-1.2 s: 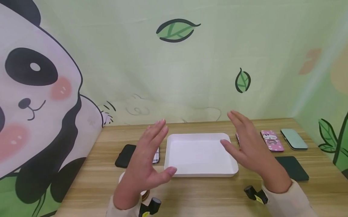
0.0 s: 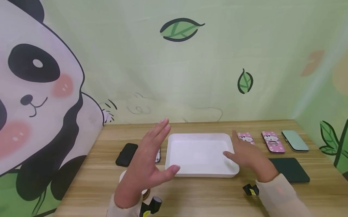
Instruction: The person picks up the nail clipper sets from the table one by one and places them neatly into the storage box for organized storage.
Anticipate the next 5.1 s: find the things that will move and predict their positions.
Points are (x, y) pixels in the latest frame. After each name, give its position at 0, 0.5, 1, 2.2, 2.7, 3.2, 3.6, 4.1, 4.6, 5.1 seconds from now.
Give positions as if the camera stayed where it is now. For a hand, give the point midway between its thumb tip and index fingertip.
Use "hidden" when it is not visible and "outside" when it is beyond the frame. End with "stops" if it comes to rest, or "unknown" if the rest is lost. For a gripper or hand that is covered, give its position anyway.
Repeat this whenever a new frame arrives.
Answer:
left hand: (172, 143) (173, 143) (175, 143) (170, 144) (157, 150) (144, 156) (142, 161) (143, 176) (142, 179) (142, 179)

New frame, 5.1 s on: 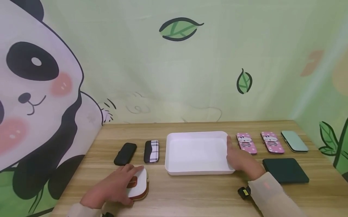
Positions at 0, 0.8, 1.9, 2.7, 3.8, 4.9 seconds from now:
white and brown square case: (134, 184) (139, 171) (163, 149) (177, 141) (184, 146) (183, 150)
left hand: (140, 179) (146, 167) (167, 147) (179, 139) (186, 144) (184, 147)

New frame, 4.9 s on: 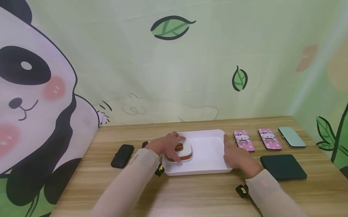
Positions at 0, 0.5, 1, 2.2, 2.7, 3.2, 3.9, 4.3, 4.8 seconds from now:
left hand: (181, 147) (181, 146) (180, 146) (169, 143) (157, 147) (153, 150) (155, 149) (155, 149) (156, 143)

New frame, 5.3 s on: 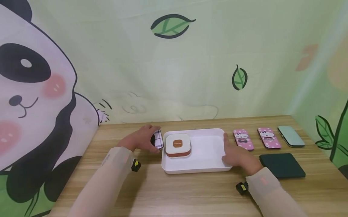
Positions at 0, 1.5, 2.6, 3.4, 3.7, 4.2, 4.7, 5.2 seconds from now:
black and white plaid case: (157, 139) (188, 134) (210, 143) (217, 147) (216, 148) (216, 148) (217, 146) (218, 145)
left hand: (160, 137) (187, 133) (208, 139) (214, 145) stops

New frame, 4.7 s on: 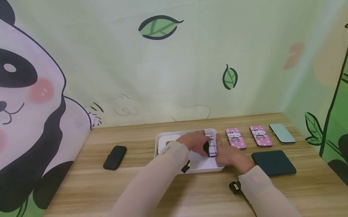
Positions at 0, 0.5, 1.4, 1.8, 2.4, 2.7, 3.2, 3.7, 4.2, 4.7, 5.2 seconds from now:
left hand: (204, 146) (205, 146) (195, 138) (180, 136) (153, 135) (146, 137) (135, 144) (129, 149) (128, 150) (124, 155) (126, 154)

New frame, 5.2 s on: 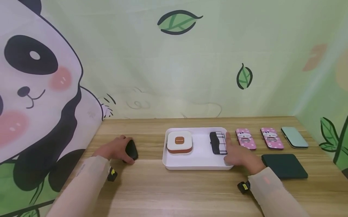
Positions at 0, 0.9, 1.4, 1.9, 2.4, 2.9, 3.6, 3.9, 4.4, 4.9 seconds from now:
small black case: (130, 149) (143, 140) (148, 136) (159, 133) (169, 132) (180, 133) (192, 134) (195, 134) (197, 136) (199, 137)
left hand: (135, 147) (146, 137) (152, 134) (162, 131) (171, 131) (181, 131) (192, 132) (194, 133) (196, 134) (199, 136)

